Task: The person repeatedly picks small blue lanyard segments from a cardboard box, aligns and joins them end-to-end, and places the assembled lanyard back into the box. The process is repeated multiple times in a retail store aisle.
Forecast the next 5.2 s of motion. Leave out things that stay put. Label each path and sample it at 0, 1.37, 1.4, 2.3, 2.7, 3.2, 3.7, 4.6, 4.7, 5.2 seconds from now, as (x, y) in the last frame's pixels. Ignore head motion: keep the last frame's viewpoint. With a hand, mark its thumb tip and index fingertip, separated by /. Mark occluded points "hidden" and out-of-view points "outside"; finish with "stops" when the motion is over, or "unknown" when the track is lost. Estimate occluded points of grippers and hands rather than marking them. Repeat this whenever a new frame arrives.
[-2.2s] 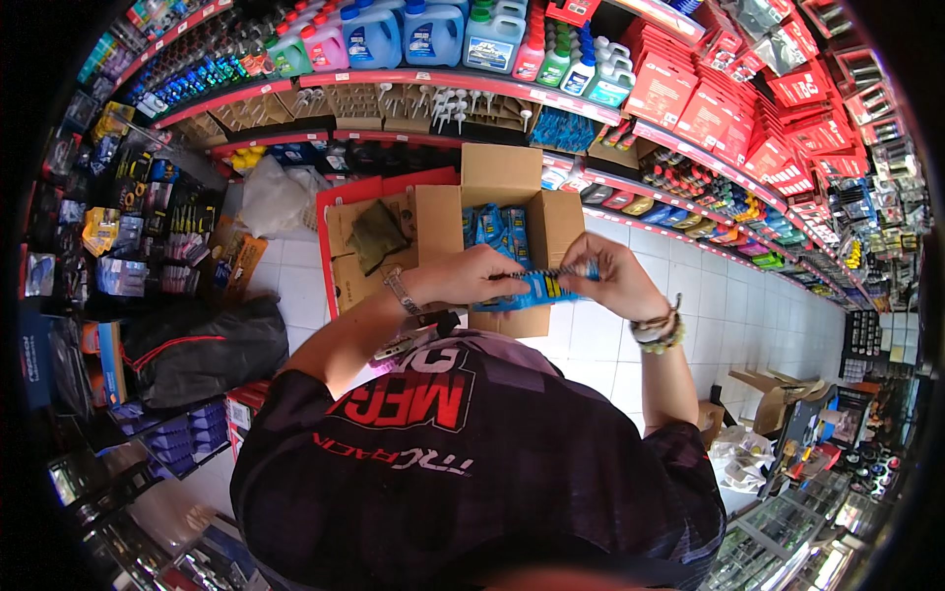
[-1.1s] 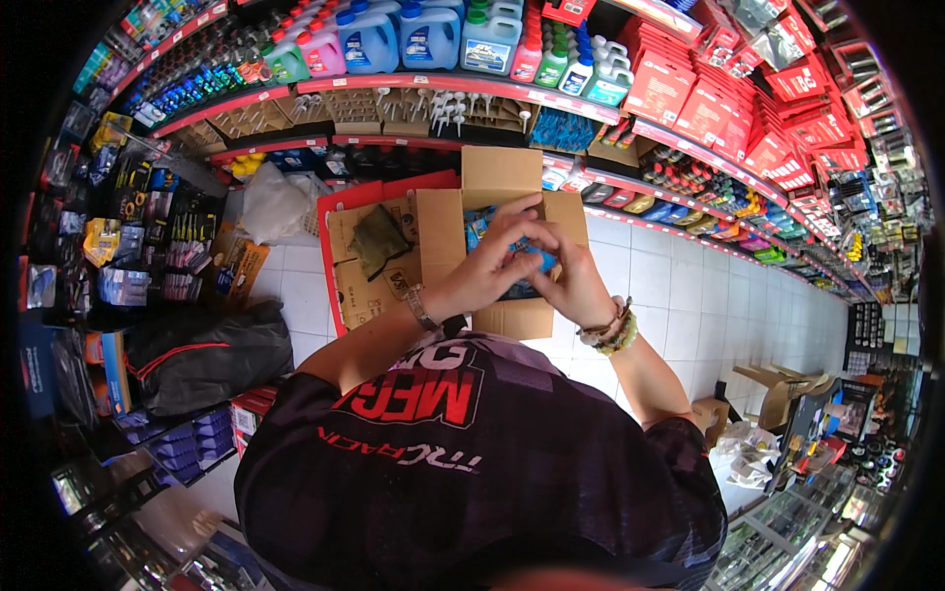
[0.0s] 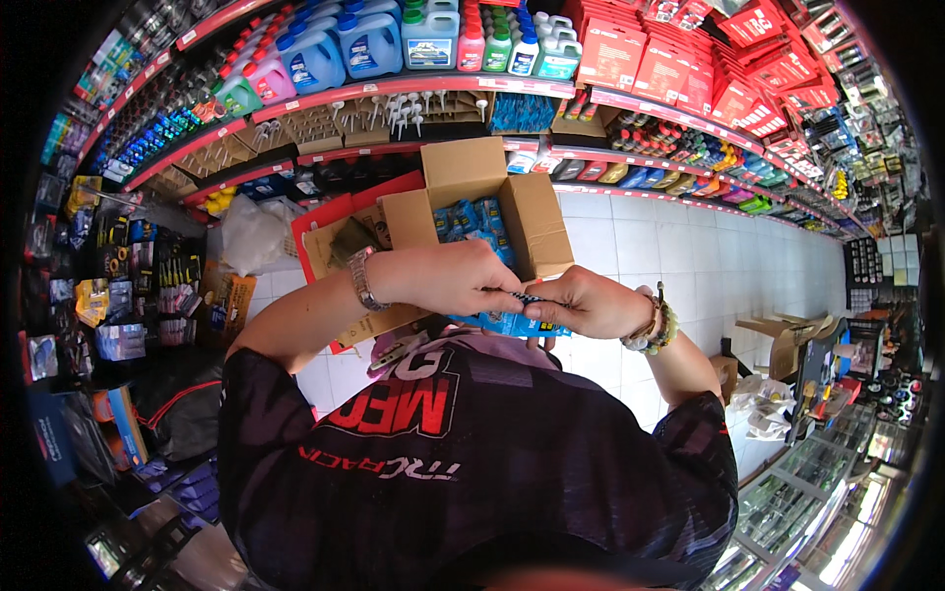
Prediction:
strip of blue sachets: (511, 321) (501, 304) (501, 306) (475, 237) (502, 224) (521, 294) (437, 231) hidden hidden hidden
long strip of blue sachets: hidden hidden hidden hidden hidden hidden hidden (542, 161) (555, 150) (618, 138)
left hand: (514, 306)/(488, 305) (500, 308)/(480, 302) (499, 306)/(480, 302) (449, 196)/(463, 212) (499, 253)/(504, 241) (509, 283)/(495, 292) (448, 197)/(461, 232) (473, 210)/(470, 184) (463, 191)/(462, 167) (484, 237)/(503, 187)
right hand: (529, 313)/(537, 316) (509, 305)/(506, 298) (508, 306)/(505, 298) (504, 245)/(511, 211) (508, 226)/(510, 202) (523, 277)/(518, 276) (565, 223)/(547, 249) (613, 124)/(608, 119) (640, 117)/(631, 115) (765, 107)/(748, 98)

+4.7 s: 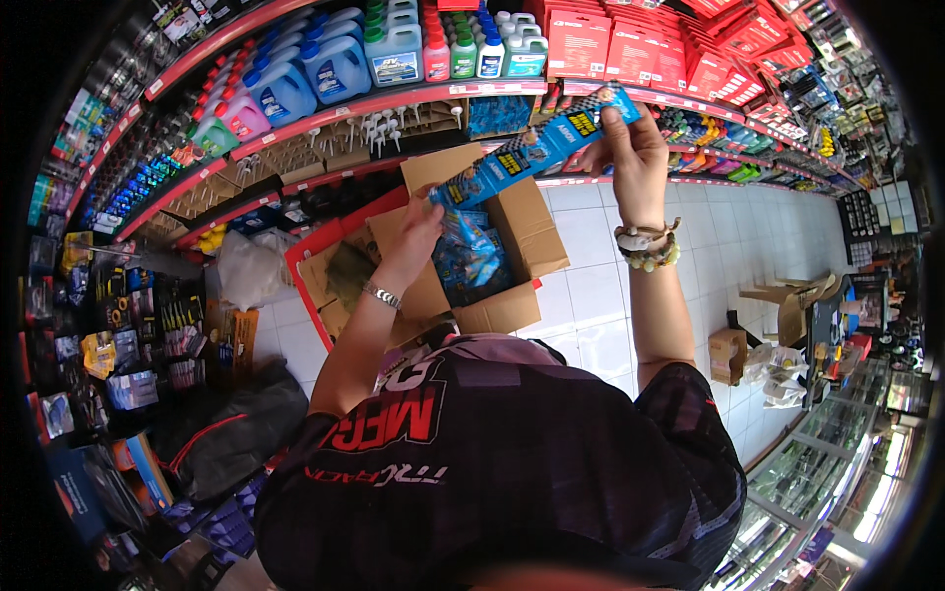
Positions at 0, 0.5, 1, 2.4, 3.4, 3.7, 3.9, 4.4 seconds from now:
long strip of blue sachets: (529, 154) (588, 136) (554, 116) (633, 185) (526, 327) (509, 321) (507, 307) (462, 285)
left hand: (444, 207)/(440, 182) (470, 251)/(483, 197) (460, 174)/(475, 179) (435, 215)/(438, 183) (517, 302)/(503, 313) (498, 292)/(502, 297) (482, 249)/(468, 278) (404, 179)/(415, 200)
right hand: (608, 110)/(600, 108) (735, 83)/(716, 76) (749, 7)/(730, 15) (636, 194)/(630, 168) (523, 321)/(526, 335) (518, 309)/(518, 333) (519, 291)/(514, 320) (530, 229)/(525, 244)

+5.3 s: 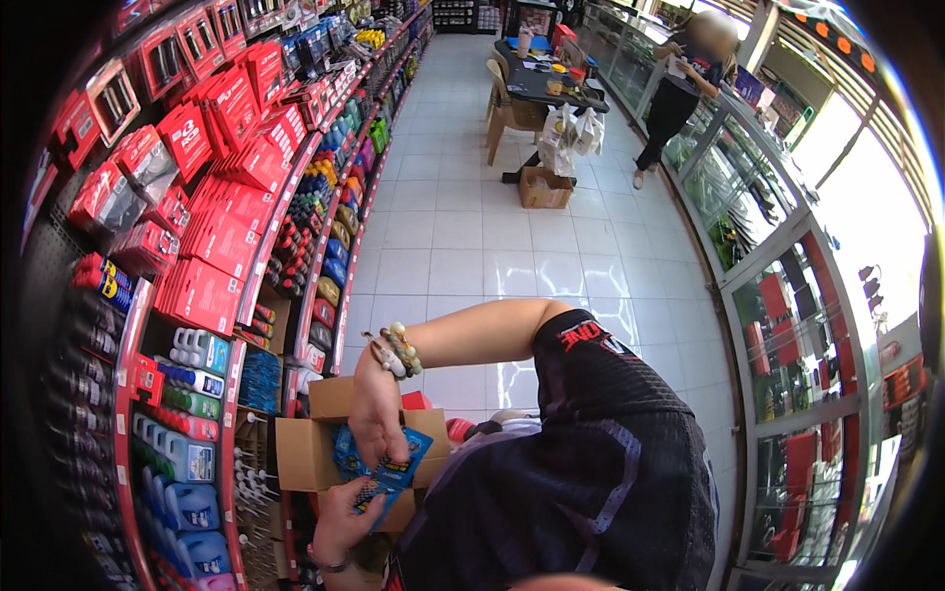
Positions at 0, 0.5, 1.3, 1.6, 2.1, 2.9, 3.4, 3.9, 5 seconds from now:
long strip of blue sachets: (388, 476) (381, 492) (319, 494) (377, 482) (362, 493) (346, 473) (383, 489) (318, 540) (366, 509)
small blue sachet: hidden hidden hidden hidden hidden hidden (386, 456) (325, 437) hidden
left hand: (381, 498)/(381, 492) (358, 493)/(372, 500) (327, 503)/(335, 495) (377, 497)/(385, 501) (341, 494)/(363, 493) (361, 486)/(371, 476) (365, 487)/(375, 492) (289, 538)/(299, 515) (336, 506)/(356, 505)
right hand: (402, 457)/(395, 470) (364, 496)/(365, 490) (328, 505)/(312, 493) (368, 475)/(368, 467) (346, 486)/(346, 484) (323, 460)/(314, 456) (365, 477)/(378, 466) (308, 447)/(315, 449) (352, 473)/(372, 470)

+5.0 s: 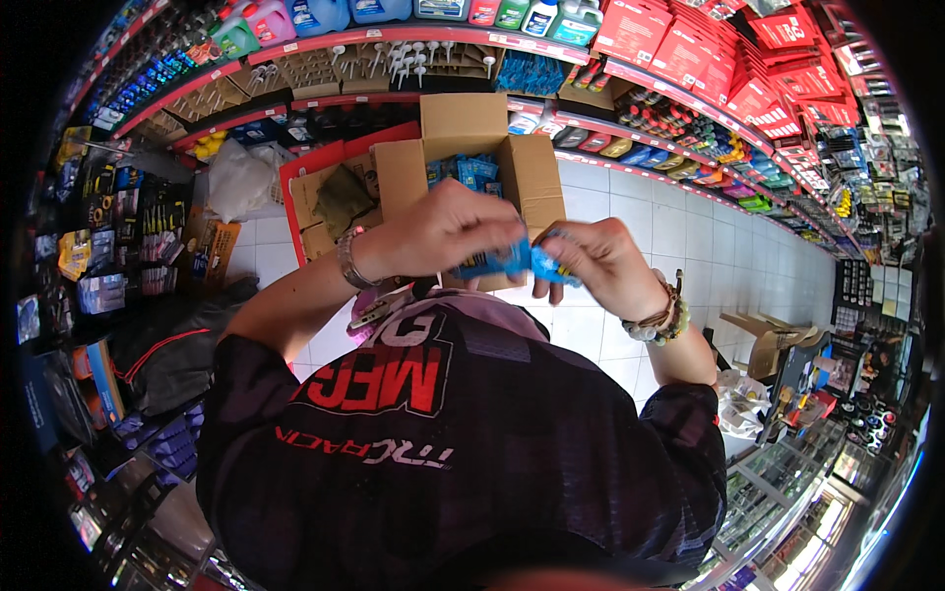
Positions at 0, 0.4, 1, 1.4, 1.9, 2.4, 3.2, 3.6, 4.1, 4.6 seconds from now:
long strip of blue sachets: (496, 262) (484, 193) (496, 260) (490, 209) (495, 143) (443, 65) (516, 182) (488, 249) (490, 226) (483, 199)
left hand: (509, 226)/(497, 246) (484, 169)/(513, 149) (517, 255)/(503, 259) (520, 159)/(528, 197) (503, 92)/(537, 106) outside (523, 173)/(532, 121) (513, 241)/(502, 240) (514, 188)/(517, 206) (483, 179)/(488, 164)
right hand: (553, 251)/(545, 269) (487, 199)/(493, 172) (527, 250)/(528, 249) (574, 183)/(561, 198) (499, 216)/(506, 146) (499, 186)/(487, 160) (542, 146)/(539, 131) (541, 235)/(538, 227) (551, 205)/(544, 216) (486, 212)/(484, 178)

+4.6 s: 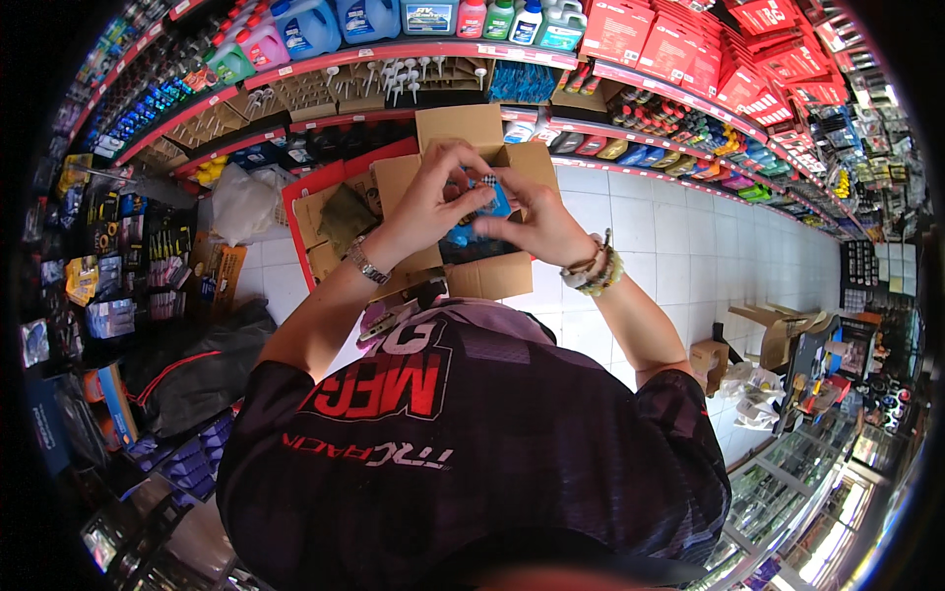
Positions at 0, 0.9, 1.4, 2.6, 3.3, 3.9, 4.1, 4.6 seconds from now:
long strip of blue sachets: (481, 207) (509, 264) (470, 221) (442, 203) (510, 150) (512, 179) (532, 146) (509, 138)
left hand: (480, 188)/(484, 173) (520, 230)/(514, 251) (479, 189)/(498, 168) (447, 155)/(471, 165) (473, 216)/(451, 184) (472, 233)/(456, 155) (497, 213)/(481, 178) (390, 132)/(398, 122)
right hand: (485, 220)/(481, 187) (531, 250)/(532, 270) (474, 224)/(481, 171) (511, 200)/(514, 179) (547, 120)/(537, 120) (539, 139)/(525, 141) (564, 118)/(541, 115) (626, 137)/(603, 133)

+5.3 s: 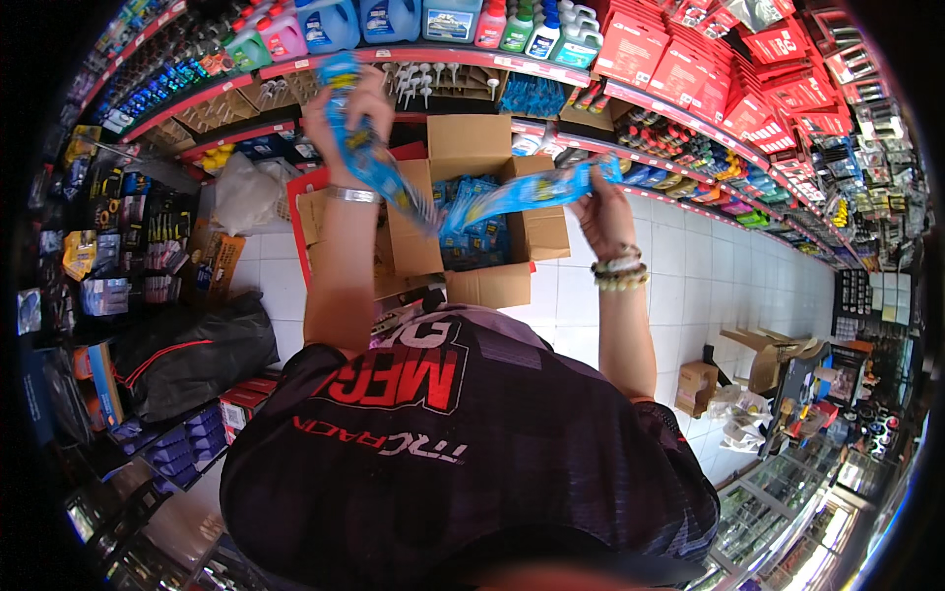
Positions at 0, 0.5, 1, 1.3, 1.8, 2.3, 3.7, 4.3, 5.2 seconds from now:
long strip of blue sachets: (450, 219) (513, 176) (521, 267) (507, 289) (447, 235) (513, 218) (504, 235) (496, 291) (499, 207)
left hand: (316, 94)/(344, 72) (333, 110)/(314, 79) (513, 270)/(499, 268) (512, 269)/(496, 287) (463, 198)/(476, 220) (492, 235)/(501, 232) (493, 244)/(494, 254) (501, 282)/(479, 281) (488, 217)/(494, 232)
right hand: (597, 171)/(580, 169) (571, 172)/(563, 161) (546, 248)/(532, 250) (528, 274)/(528, 285) (548, 211)/(537, 207) (530, 208)/(531, 191) (530, 221)/(524, 211) (514, 281)/(509, 279) (521, 198)/(512, 189)

